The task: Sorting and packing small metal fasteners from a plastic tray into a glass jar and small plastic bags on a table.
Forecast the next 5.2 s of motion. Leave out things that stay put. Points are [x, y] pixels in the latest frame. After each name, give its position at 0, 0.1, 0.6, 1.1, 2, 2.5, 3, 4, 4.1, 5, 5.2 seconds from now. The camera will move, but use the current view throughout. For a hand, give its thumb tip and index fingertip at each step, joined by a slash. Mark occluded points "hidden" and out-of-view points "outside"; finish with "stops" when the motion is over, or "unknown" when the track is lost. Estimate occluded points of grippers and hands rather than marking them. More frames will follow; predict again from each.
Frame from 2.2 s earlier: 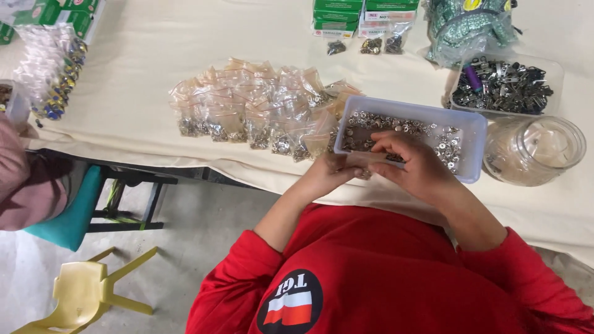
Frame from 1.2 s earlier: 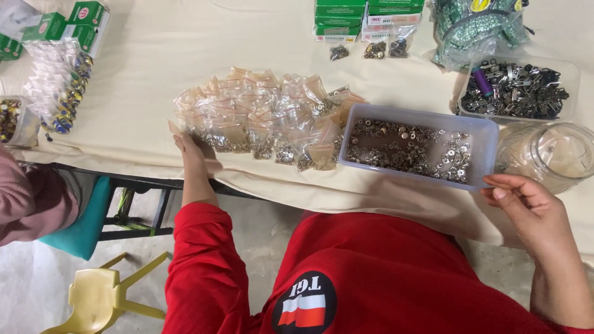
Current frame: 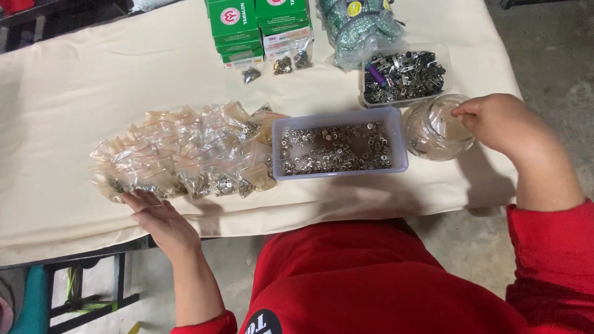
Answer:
small clear zip bag: hidden hidden [441, 121] [343, 150] [328, 175] [327, 193] [325, 203] [285, 144] [290, 138] [303, 144] [301, 144]
left hand: [135, 216]/[124, 196] [148, 211]/[137, 185] [213, 188]/[202, 155] [336, 168]/[336, 141] [335, 173]/[336, 168] [326, 190]/[330, 199] [323, 195]/[334, 188] [293, 157]/[287, 131] [301, 149]/[291, 123] [317, 145]/[305, 122] [316, 145]/[304, 122]
right hand: [466, 117]/[455, 115] [463, 115]/[448, 106] [444, 124]/[438, 121] [362, 142]/[358, 137] [337, 175]/[334, 171] [336, 182]/[328, 184] [332, 195]/[326, 193] [342, 148]/[332, 132] [338, 149]/[333, 143] [366, 149]/[361, 149] [337, 151]/[334, 144]

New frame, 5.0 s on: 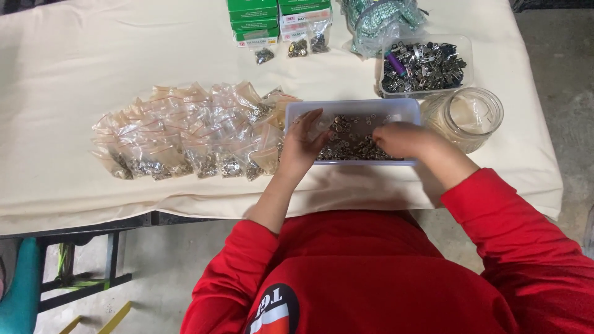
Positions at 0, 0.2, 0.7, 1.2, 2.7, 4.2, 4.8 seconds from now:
handful of metal fasteners: hidden hidden hidden [351, 133] [349, 115] [353, 119] [352, 114]
right hand: [379, 141]/[373, 142] [352, 141]/[347, 134] [350, 150]/[339, 145] [363, 147]/[335, 141] [347, 118]/[341, 109] [350, 116]/[342, 109] [353, 117]/[343, 106]

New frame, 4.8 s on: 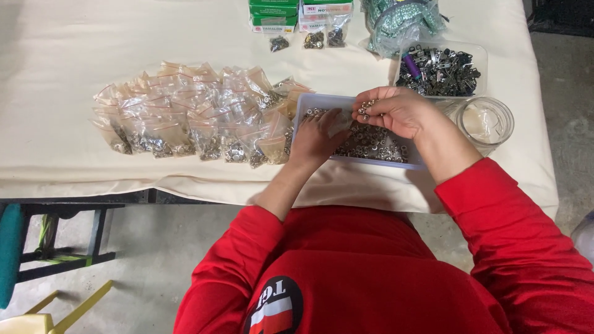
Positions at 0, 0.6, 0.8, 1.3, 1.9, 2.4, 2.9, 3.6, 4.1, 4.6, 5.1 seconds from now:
handful of metal fasteners: [365, 109] [366, 113] [365, 113] [357, 117] [368, 115] [355, 112] [364, 108] [354, 116] [371, 112] [355, 111] [365, 110]
right hand: [366, 112]/[357, 100] [358, 107]/[352, 102] [360, 111]/[354, 104] [358, 115]/[353, 106] [358, 108]/[353, 101] [356, 118]/[348, 108] [365, 113]/[354, 102] [356, 113]/[351, 104] [366, 103]/[358, 98] [355, 119]/[346, 107] [369, 112]/[356, 99]

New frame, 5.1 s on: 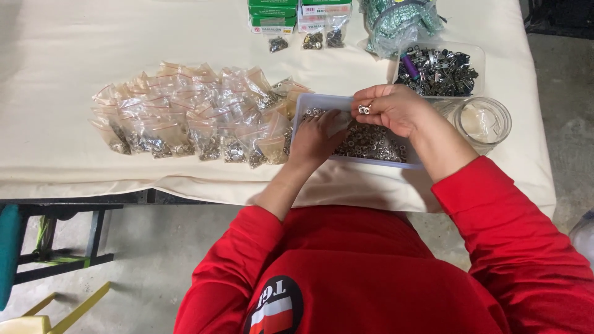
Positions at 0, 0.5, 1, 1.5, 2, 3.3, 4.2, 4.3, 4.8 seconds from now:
handful of metal fasteners: [364, 109] [352, 114] [354, 114] hidden hidden hidden hidden hidden hidden
right hand: [368, 112]/[355, 99] [357, 115]/[349, 105] [358, 117]/[346, 108] [363, 108]/[355, 99] [354, 112]/[346, 103] [367, 132]/[362, 119] [371, 132]/[365, 126] [375, 135]/[369, 127] [374, 132]/[373, 129]

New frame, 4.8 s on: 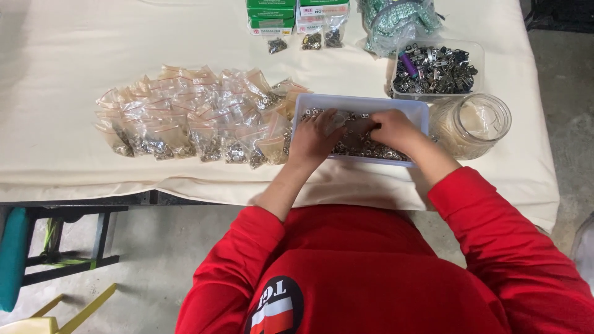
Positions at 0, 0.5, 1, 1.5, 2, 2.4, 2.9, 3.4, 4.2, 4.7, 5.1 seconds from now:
handful of metal fasteners: [370, 130] [371, 131] [353, 115] [362, 113] [350, 118] [354, 116] [361, 109] [364, 115] [364, 110] [345, 117] hidden
right hand: [375, 131]/[373, 128] [373, 129]/[366, 118] [352, 112]/[346, 107] [359, 110]/[353, 103] [354, 115]/[346, 105] [357, 116]/[350, 108] [364, 110]/[355, 102] [358, 108]/[352, 103] [365, 106]/[357, 94] [355, 112]/[343, 106] [364, 115]/[346, 102]

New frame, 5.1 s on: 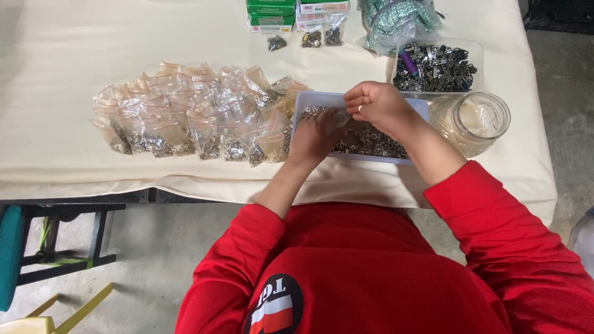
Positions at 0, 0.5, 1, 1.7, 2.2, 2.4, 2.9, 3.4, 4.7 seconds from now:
small clear zip bag: [337, 120] [337, 118] [329, 123] [102, 138] [88, 140] [103, 133] [104, 139] stops
left hand: [347, 131]/[337, 110] [343, 127]/[338, 106] [345, 134]/[343, 126] [122, 146]/[127, 141] [78, 145]/[66, 139] [82, 139]/[99, 140] [134, 158]/[105, 140] [283, 173]/[259, 139] [353, 151]/[364, 146]
right hand: [363, 112]/[346, 99] [362, 120]/[343, 113] [331, 112]/[326, 109] [385, 141]/[378, 108] [432, 144]/[431, 120] [427, 146]/[426, 122] [468, 114]/[463, 101] [473, 130]/[462, 117] [398, 129]/[400, 119]

